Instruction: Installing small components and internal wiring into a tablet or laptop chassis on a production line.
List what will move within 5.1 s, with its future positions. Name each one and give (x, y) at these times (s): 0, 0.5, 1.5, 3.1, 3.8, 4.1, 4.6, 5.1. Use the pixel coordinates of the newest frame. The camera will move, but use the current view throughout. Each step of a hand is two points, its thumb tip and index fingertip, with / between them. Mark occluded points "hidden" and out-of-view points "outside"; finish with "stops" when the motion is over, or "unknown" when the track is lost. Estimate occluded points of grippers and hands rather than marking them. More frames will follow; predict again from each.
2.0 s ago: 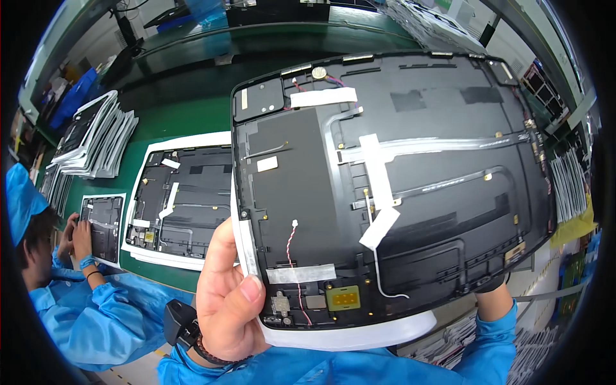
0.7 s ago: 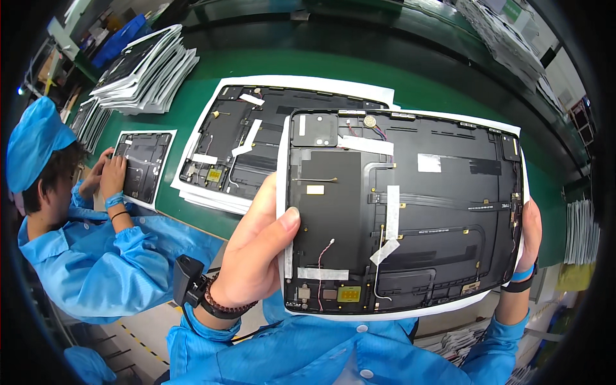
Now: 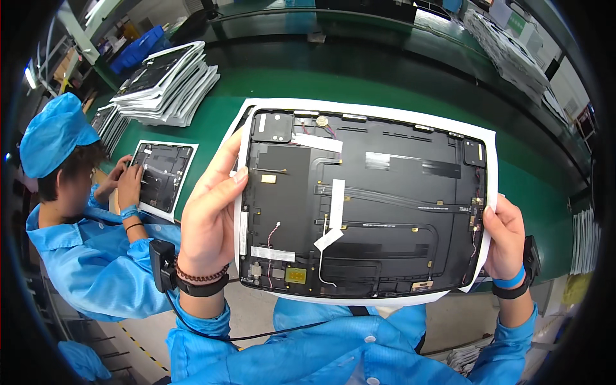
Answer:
black tablet chassis with white foam sheet: (366, 204) (341, 168) (324, 171) (320, 160) (293, 158) (283, 157) (279, 155) (312, 157)
left hand: (241, 171)/(257, 123) (228, 106)/(247, 81) (231, 120)/(243, 106) (227, 119)/(224, 118) (220, 113)/(217, 113) (210, 113)/(207, 112) stops
right hand: (486, 209)/(468, 197) (461, 162)/(438, 152) (420, 212)/(411, 151) (405, 232)/(414, 147) (428, 217)/(425, 201) (423, 243)/(420, 238) (406, 240)/(407, 238) (385, 232)/(392, 239)

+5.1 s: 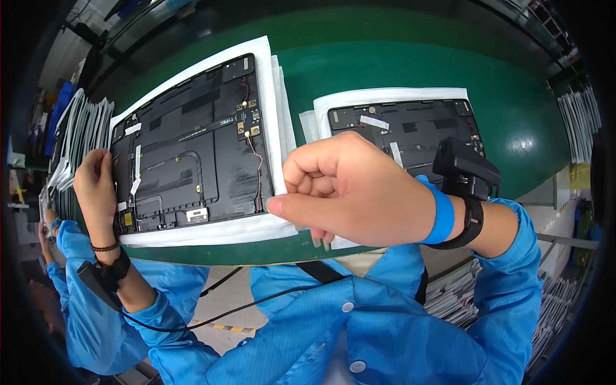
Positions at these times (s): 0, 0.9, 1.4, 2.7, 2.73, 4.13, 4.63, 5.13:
left hand: (105, 154)/(104, 153) (103, 152)/(102, 151) (107, 153)/(105, 151) (354, 244)/(351, 228) (355, 244)/(351, 227) (345, 221)/(346, 211) (345, 224)/(346, 213) (351, 222)/(350, 210)
right hand: (274, 215)/(296, 216) (278, 217)/(304, 215) (278, 215)/(301, 214) (366, 205)/(365, 200) (367, 205)/(366, 201) (368, 208)/(375, 198) (366, 209)/(376, 199) (368, 207)/(372, 195)

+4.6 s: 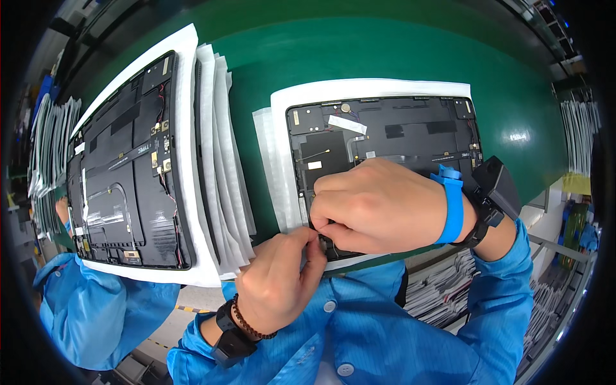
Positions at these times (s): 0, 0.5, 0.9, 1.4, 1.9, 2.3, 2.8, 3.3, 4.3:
left hand: (310, 243)/(309, 234) (316, 241)/(314, 231) (331, 252)/(312, 230) (327, 268)/(315, 267) (328, 267)/(332, 254) (323, 266)/(327, 246) (319, 264)/(325, 234) stops
right hand: (332, 231)/(346, 219) (337, 227)/(341, 213) (343, 229)/(331, 220) (357, 249)/(351, 235) (365, 245)/(342, 227) (365, 243)/(343, 226) (374, 245)/(351, 227) (357, 229)/(335, 216) (361, 238)/(335, 222)

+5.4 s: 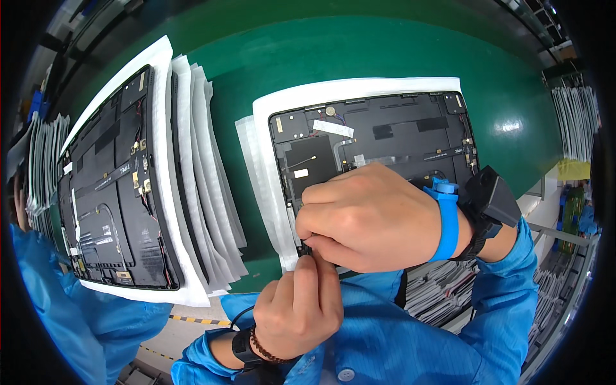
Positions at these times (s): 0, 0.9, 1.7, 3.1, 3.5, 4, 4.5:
left hand: (310, 272)/(313, 253) (313, 268)/(316, 265) (314, 266)/(315, 265) (312, 277)/(320, 262) (312, 276)/(321, 259) (318, 278)/(308, 265) (317, 269)/(306, 260)

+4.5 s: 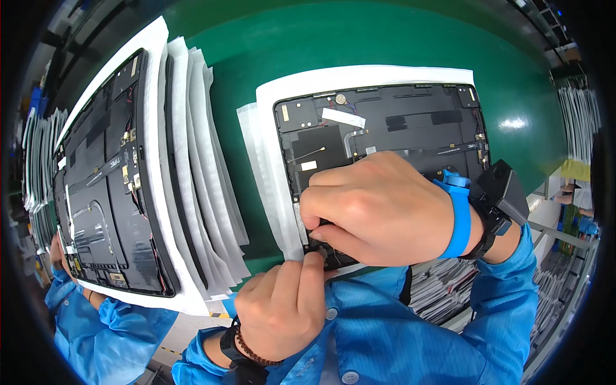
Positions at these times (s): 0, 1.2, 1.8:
left hand: (322, 267)/(310, 258) (305, 277)/(313, 244) (305, 277)/(311, 245)
right hand: (332, 225)/(328, 218) (330, 232)/(338, 220) (351, 235)/(362, 224)

